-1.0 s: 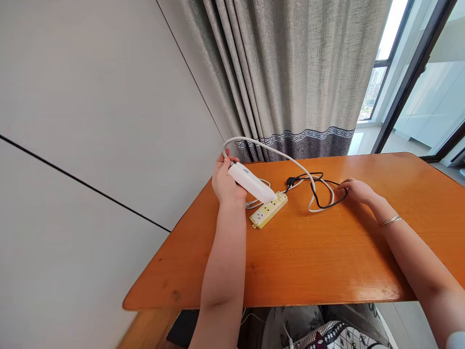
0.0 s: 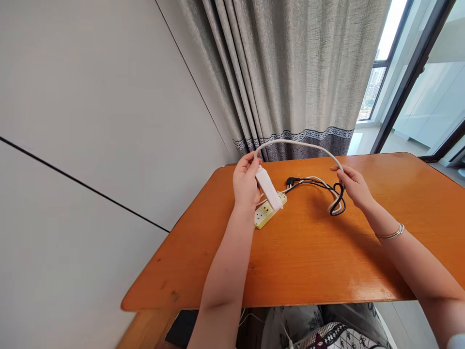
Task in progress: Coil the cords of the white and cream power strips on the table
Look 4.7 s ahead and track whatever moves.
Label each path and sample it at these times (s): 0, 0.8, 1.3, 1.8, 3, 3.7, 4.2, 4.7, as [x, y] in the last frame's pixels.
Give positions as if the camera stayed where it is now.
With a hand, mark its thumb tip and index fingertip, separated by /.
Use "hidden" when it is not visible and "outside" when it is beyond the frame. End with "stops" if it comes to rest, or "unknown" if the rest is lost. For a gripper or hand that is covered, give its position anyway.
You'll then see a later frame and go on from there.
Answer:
white power strip with white cord: [269, 188] [296, 220] [291, 220] [300, 228] [312, 239] [314, 236] stops
cream power strip with black cord: [268, 210] [268, 210] [268, 210] [268, 210] [261, 210] [265, 198] [265, 191] [257, 189]
left hand: [259, 157]/[257, 154] [294, 205]/[292, 202] [283, 178]/[285, 186] [290, 183]/[288, 198] [287, 203]/[290, 196] [260, 170]/[260, 169] [254, 167]/[253, 166] [238, 165]/[237, 164]
right hand: [335, 171]/[330, 172] [325, 186]/[322, 184] [333, 191]/[327, 186] [331, 185]/[332, 184] [329, 176]/[327, 179] [320, 186]/[316, 179] [312, 213]/[323, 214] [337, 180]/[338, 178]

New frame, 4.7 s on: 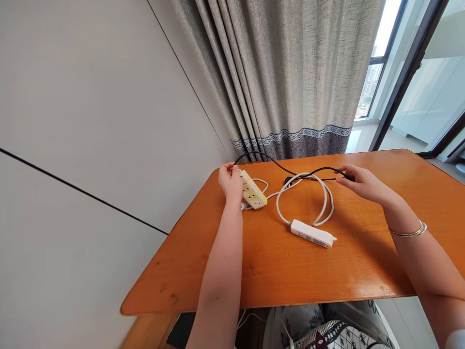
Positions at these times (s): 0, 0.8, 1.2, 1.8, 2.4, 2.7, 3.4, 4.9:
cream power strip with black cord: [252, 190] [248, 193] [250, 193] [250, 193] [251, 192] [249, 193] [246, 193] [242, 183]
left hand: [234, 165]/[234, 165] [239, 167]/[238, 165] [241, 167]/[240, 165] [242, 166]/[241, 165] [243, 167]/[242, 165] [239, 167]/[238, 165] [235, 164]/[233, 165] [213, 159]/[211, 163]
right hand: [334, 179]/[335, 176] [320, 186]/[320, 191] [326, 183]/[324, 184] [321, 172]/[320, 172] [329, 168]/[330, 165] [349, 152]/[345, 152] [333, 172]/[331, 167] [309, 167]/[307, 164]

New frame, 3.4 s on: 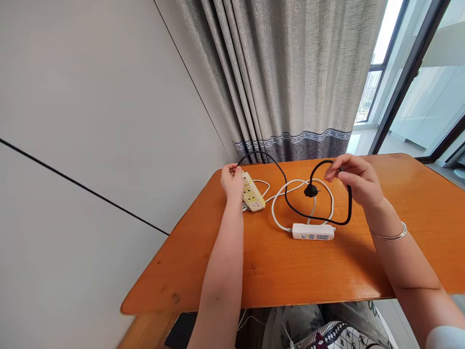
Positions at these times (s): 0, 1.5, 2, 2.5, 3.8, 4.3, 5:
cream power strip with black cord: [252, 192] [249, 183] [239, 178] [238, 178] [302, 179] [337, 172] [400, 174]
left hand: [238, 165]/[237, 166] [218, 159]/[216, 163] unknown
right hand: [337, 173]/[334, 169] [311, 169]/[309, 166] [345, 154]/[348, 141] unknown

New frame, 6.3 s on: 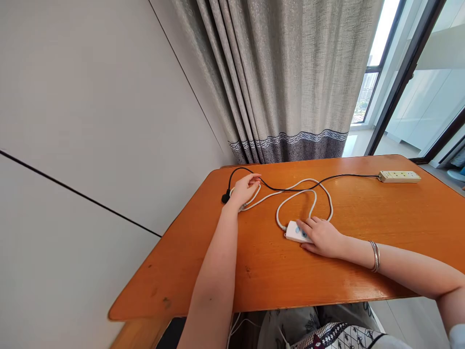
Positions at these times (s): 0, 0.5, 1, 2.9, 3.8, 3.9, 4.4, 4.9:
white power strip with white cord: [302, 233] [305, 287] [370, 175] [427, 186] [421, 188] stops
left hand: [259, 182]/[261, 177] [278, 204]/[279, 198] [275, 204]/[270, 205] [219, 183]/[215, 182] [292, 201]/[292, 198] [291, 200]/[291, 200] [289, 200]/[290, 200] [289, 200]/[291, 193]
right hand: [303, 249]/[296, 224] [331, 321]/[286, 269] [381, 170]/[364, 165] [400, 174]/[397, 170] [307, 203]/[304, 196] [307, 201]/[304, 197] [307, 203]/[301, 201] [308, 204]/[299, 202]

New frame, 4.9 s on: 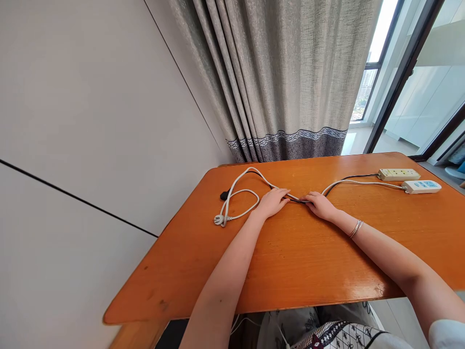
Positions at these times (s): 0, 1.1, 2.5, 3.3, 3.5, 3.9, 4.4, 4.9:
cream power strip with black cord: [399, 174] [399, 174] [379, 179] [355, 177] [350, 177] [333, 189] [312, 209] [296, 217]
left hand: [288, 199]/[290, 191] [284, 202]/[287, 200] [259, 169]/[260, 177] [261, 182]/[265, 171] [268, 187]/[275, 178] [289, 185]/[291, 184] [304, 185]/[309, 178] [299, 190]/[299, 189]
right hand: [307, 203]/[298, 201] [298, 213]/[294, 204] [334, 183]/[335, 174] [346, 166]/[346, 166] [356, 157]/[357, 158] [339, 161]/[340, 166] [305, 189]/[311, 190] [316, 181]/[319, 165]

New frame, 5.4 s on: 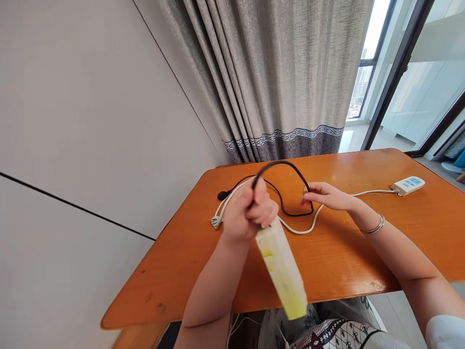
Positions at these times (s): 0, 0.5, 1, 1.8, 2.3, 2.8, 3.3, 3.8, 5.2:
cream power strip with black cord: [281, 269] [249, 243] [280, 219] [290, 243] [284, 262] [265, 233] [274, 229] [284, 233] [273, 246]
left hand: [248, 190]/[253, 208] [203, 160]/[213, 179] [266, 179]/[271, 189] [299, 215]/[294, 231] [237, 176]/[244, 206] [190, 165]/[207, 194] [233, 175]/[244, 197] [280, 192]/[290, 206] [270, 184]/[266, 212]
right hand: [302, 196]/[305, 204] [363, 150]/[362, 146] [308, 209]/[296, 209] [322, 200]/[317, 195] [316, 184]/[315, 190] [340, 158]/[330, 153] [307, 196]/[299, 193] [312, 212]/[302, 215] [323, 167]/[320, 170]

